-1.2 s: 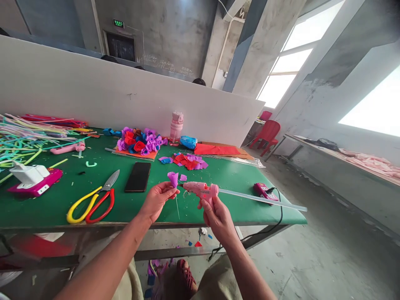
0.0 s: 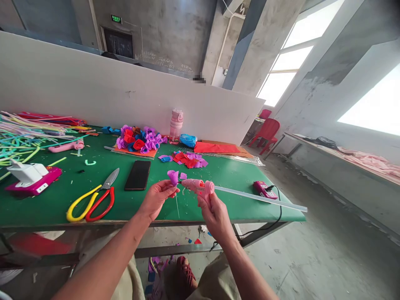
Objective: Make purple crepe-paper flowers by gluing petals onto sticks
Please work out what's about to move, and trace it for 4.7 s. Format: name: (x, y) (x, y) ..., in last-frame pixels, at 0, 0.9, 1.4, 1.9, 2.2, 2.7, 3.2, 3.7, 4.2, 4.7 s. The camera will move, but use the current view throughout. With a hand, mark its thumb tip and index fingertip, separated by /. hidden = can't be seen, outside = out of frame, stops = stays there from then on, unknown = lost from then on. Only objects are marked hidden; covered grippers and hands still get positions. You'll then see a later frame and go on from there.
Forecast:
right hand: (200, 199)/(197, 196) (202, 195)/(202, 206) (200, 198)/(198, 207) (199, 198)/(197, 208) (198, 199)/(196, 208) (205, 196)/(201, 205) (202, 198)/(201, 205) (200, 200)/(197, 200) (197, 201)/(195, 203) (199, 200)/(198, 205)

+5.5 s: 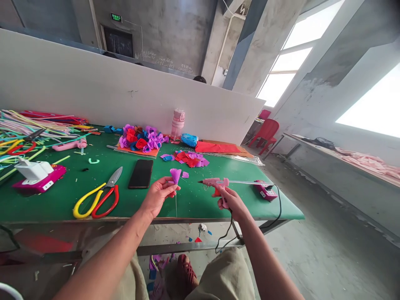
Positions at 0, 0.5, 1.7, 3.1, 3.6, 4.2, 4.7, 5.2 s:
purple paper flower on a stick: (176, 176) (172, 173) (146, 166) (169, 200) (159, 188) (156, 185) (177, 193) (185, 191)
left hand: (179, 186)/(177, 182) (176, 184)/(173, 178) (152, 180)/(149, 173) (170, 220)/(169, 207) (162, 205)/(159, 194) (159, 202)/(155, 192) (174, 207)/(171, 195) (186, 218)/(179, 206)
right hand: (218, 185)/(216, 192) (217, 187)/(216, 186) (186, 193)/(184, 196) (171, 212)/(162, 202) (193, 210)/(188, 211) (181, 224)/(180, 234) (167, 215)/(166, 205) (180, 206)/(175, 203)

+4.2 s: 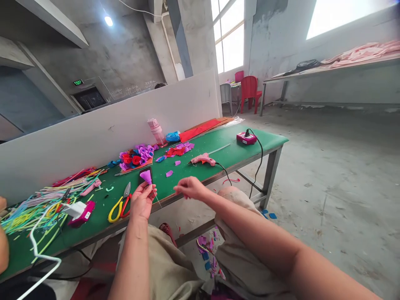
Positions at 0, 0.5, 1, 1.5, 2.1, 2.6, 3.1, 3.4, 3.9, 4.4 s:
purple paper flower on a stick: (147, 177) (163, 175) (166, 170) (157, 170) (150, 170) (165, 170) (171, 166) (174, 165) (171, 161) (169, 164)
left hand: (153, 185)/(150, 182) (166, 184)/(162, 179) (173, 185)/(169, 183) (164, 185)/(162, 184) (157, 184)/(157, 185) (172, 183)/(170, 184) (178, 185)/(176, 186) (177, 185)/(175, 188) (167, 188)/(166, 187) (162, 186)/(163, 183)
right hand: (174, 192)/(178, 198) (160, 189)/(162, 186) (165, 180)/(166, 181) (229, 210)/(225, 209) (191, 164)/(192, 166) (166, 182)/(168, 182) (171, 177)/(172, 177) (171, 177)/(173, 179) (171, 180)/(174, 182) (169, 183)/(172, 185)

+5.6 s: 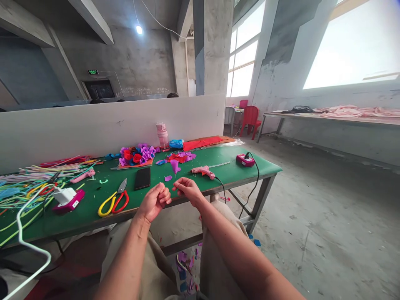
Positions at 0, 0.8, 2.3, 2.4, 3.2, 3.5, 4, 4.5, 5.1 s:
purple paper flower on a stick: (175, 166) (168, 170) (161, 172) (154, 172) (158, 172) (150, 160) (157, 157) (160, 151) (164, 151)
left hand: (164, 183)/(160, 194) (173, 188)/(166, 193) (167, 183)/(166, 185) (162, 182)/(162, 183) (167, 183)/(166, 184) (162, 171)/(159, 172) (159, 166)/(159, 170) (161, 158)/(161, 164) (165, 158)/(165, 164)
right hand: (174, 183)/(177, 185) (172, 188)/(174, 189) (166, 205)/(171, 206) (166, 213)/(171, 212) (172, 198)/(174, 196) (170, 211)/(173, 213) (184, 179)/(181, 181) (184, 155)/(179, 156) (184, 153)/(181, 153)

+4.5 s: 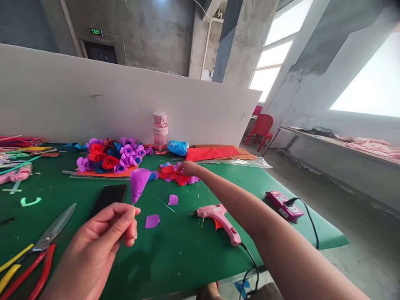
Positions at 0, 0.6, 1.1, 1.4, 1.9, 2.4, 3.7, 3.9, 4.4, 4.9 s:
purple paper flower on a stick: (139, 183) (149, 187) (147, 187) (148, 188) (149, 185) (119, 193) (140, 228) (134, 248) (129, 218) (137, 212)
purple crepe-paper petal: hidden hidden hidden hidden (189, 171) (161, 253) (161, 253) (161, 253) (161, 253) (159, 240)
left hand: (134, 213)/(134, 220) (143, 216)/(142, 225) (141, 218)/(138, 227) (142, 220)/(137, 231) (142, 218)/(141, 219) (117, 220)/(120, 220) (130, 245)/(134, 241) (127, 254)/(135, 246) (127, 249)/(129, 244) (125, 245)/(131, 242)
right hand: (187, 171)/(177, 172) (186, 169)/(182, 168) (181, 164)/(177, 162) (187, 179)/(190, 179) (194, 176)/(193, 171) (169, 218)/(160, 217) (136, 259)/(142, 218) (126, 279)/(130, 231) (181, 235)/(175, 236) (166, 240)/(167, 240)

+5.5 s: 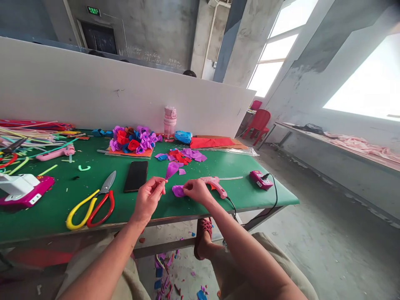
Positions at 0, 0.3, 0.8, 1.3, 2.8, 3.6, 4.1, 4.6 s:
purple paper flower on a stick: (172, 169) (173, 170) (150, 168) (167, 168) (183, 178) stops
pink hot glue gun: (214, 183) (214, 183) (214, 183) (214, 183) (213, 182) (204, 193) (197, 197) (196, 197)
purple crepe-paper petal: (179, 191) (180, 191) (183, 190) (174, 188) (175, 183) (172, 185) stops
left hand: (166, 183)/(166, 185) (167, 183)/(167, 185) (172, 185)/(170, 183) (174, 183)/(171, 185) (184, 192)/(181, 194) (178, 196)/(176, 199) stops
right hand: (186, 190)/(183, 191) (187, 190)/(184, 191) (187, 189)/(187, 191) (179, 193)/(178, 194) (217, 189)/(223, 188) (208, 199)/(208, 204) (202, 206)/(204, 209) (201, 205)/(203, 209)

